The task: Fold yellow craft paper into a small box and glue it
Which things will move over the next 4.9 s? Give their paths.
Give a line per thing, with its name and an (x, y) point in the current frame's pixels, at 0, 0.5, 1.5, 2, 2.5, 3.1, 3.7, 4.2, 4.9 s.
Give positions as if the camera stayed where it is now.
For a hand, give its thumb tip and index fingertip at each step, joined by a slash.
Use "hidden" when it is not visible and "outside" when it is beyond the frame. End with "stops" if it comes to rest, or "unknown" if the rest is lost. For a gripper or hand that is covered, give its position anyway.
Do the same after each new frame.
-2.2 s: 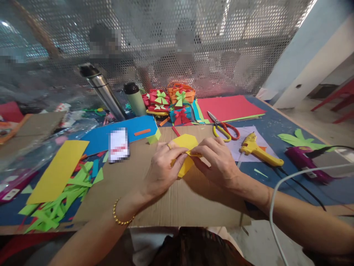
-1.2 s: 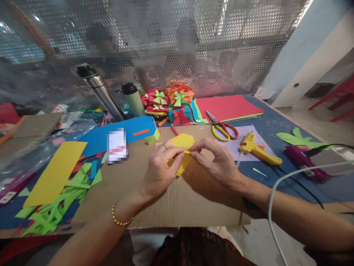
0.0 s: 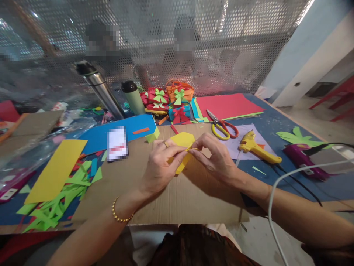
yellow folded paper box: (183, 150) (190, 158) (190, 168) (189, 172) (189, 168) (187, 170) (185, 184) (187, 183) (187, 177)
left hand: (186, 152)/(188, 152) (185, 153)/(191, 152) (191, 162)/(197, 159) (192, 160)/(199, 160) (190, 157)/(196, 156) (189, 157)/(195, 159) (193, 160)/(188, 174) (195, 158)/(185, 172) (187, 148)/(182, 157)
right hand: (190, 148)/(194, 153) (191, 160)/(188, 140) (197, 158)/(198, 163) (196, 158)/(199, 163) (196, 163)/(198, 161) (193, 158)/(200, 161) (195, 161)/(201, 172) (192, 159)/(202, 169) (211, 131)/(200, 149)

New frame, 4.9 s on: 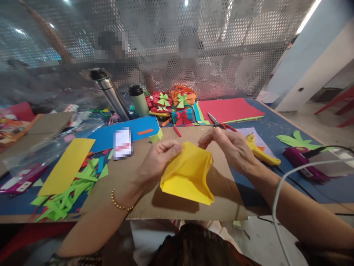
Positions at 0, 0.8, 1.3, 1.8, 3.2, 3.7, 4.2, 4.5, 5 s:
yellow folded paper box: (188, 173) (190, 161) (188, 163) (186, 166) (180, 167) (181, 168) (180, 172) stops
left hand: (188, 147)/(184, 156) (184, 142)/(178, 147) (185, 145)/(180, 144) (187, 151)/(182, 140) (185, 151)/(181, 155) (184, 152)/(181, 156) (186, 156)/(182, 159) (182, 158)/(183, 158) (186, 160)/(184, 159)
right hand: (211, 131)/(201, 148) (193, 140)/(200, 149) (191, 143)/(200, 151) (189, 147)/(198, 155) (191, 152)/(187, 155) (191, 151)/(191, 155) (189, 154)/(192, 158) (188, 153)/(195, 161) (186, 155)/(195, 162)

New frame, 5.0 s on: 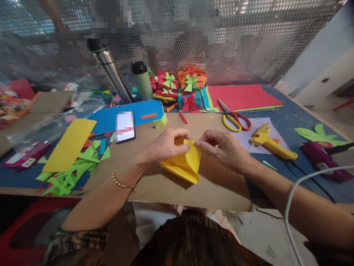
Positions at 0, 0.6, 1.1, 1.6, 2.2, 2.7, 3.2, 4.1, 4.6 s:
yellow folded paper box: (184, 161) (184, 164) (175, 178) (188, 133) (199, 150) (196, 152) (194, 154) (193, 151) (197, 158)
left hand: (191, 147)/(189, 146) (197, 146)/(188, 142) (197, 158)/(201, 149) (198, 142)/(193, 124) (197, 135)/(196, 141) (196, 134)/(196, 140) (195, 136)/(194, 144) (195, 129)/(189, 134) (198, 139)/(196, 145)
right hand: (193, 141)/(201, 149) (201, 133)/(200, 139) (195, 158)/(188, 161) (209, 131)/(205, 136) (204, 135)/(208, 141) (204, 138)/(209, 143) (199, 142)/(208, 146) (209, 150)/(204, 145) (202, 143)/(200, 145)

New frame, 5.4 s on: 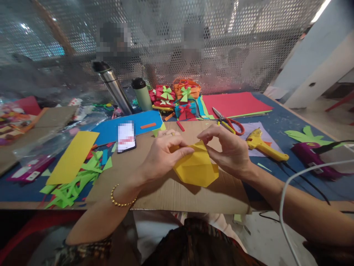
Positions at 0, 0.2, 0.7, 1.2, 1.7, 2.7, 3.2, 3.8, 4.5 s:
yellow folded paper box: (196, 165) (196, 166) (196, 167) (197, 167) (196, 169) (195, 168) (192, 170) (193, 170) (187, 170)
right hand: (203, 142)/(196, 141) (201, 144)/(197, 149) (200, 144)/(195, 145) (199, 145)/(198, 149) (200, 143)/(199, 146) (201, 144)/(198, 150) (200, 145)/(194, 149) (200, 147)/(197, 153) (206, 145)/(200, 147)

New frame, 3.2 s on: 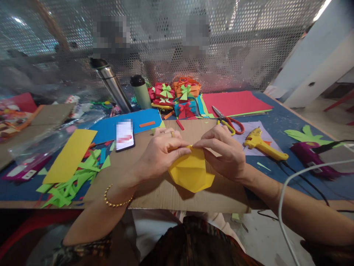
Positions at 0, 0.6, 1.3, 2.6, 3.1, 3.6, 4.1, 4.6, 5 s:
yellow folded paper box: (192, 169) (192, 170) (187, 169) (191, 164) (193, 167) (192, 165) (186, 155) (192, 155) (192, 154)
left hand: (192, 147)/(194, 151) (193, 147)/(195, 152) (190, 147)/(188, 151) (194, 144)/(192, 148) (195, 148)/(195, 150) (192, 144)/(190, 152) (184, 133)/(184, 138) (192, 142)/(193, 142) (190, 143)/(192, 145)
right hand: (200, 144)/(194, 148) (200, 146)/(197, 152) (206, 144)/(200, 146) (200, 142)/(198, 147) (196, 147)/(201, 153) (199, 147)/(201, 155) (197, 149)/(197, 139) (196, 144)/(198, 146) (196, 147)/(194, 146)

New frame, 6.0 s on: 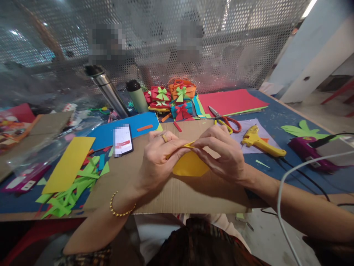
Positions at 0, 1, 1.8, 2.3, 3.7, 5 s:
yellow folded paper box: (190, 160) (188, 163) (187, 166) (184, 173) (184, 174) (179, 176)
left hand: (189, 146)/(193, 145) (191, 147)/(190, 152) (186, 145)/(186, 153) (190, 157)/(187, 161) (189, 151)/(187, 157) (188, 152)/(188, 158)
right hand: (195, 146)/(192, 148) (192, 151)/(191, 150) (196, 152)/(188, 146) (191, 152)/(192, 160) (191, 157)/(197, 163) (190, 160)/(193, 167)

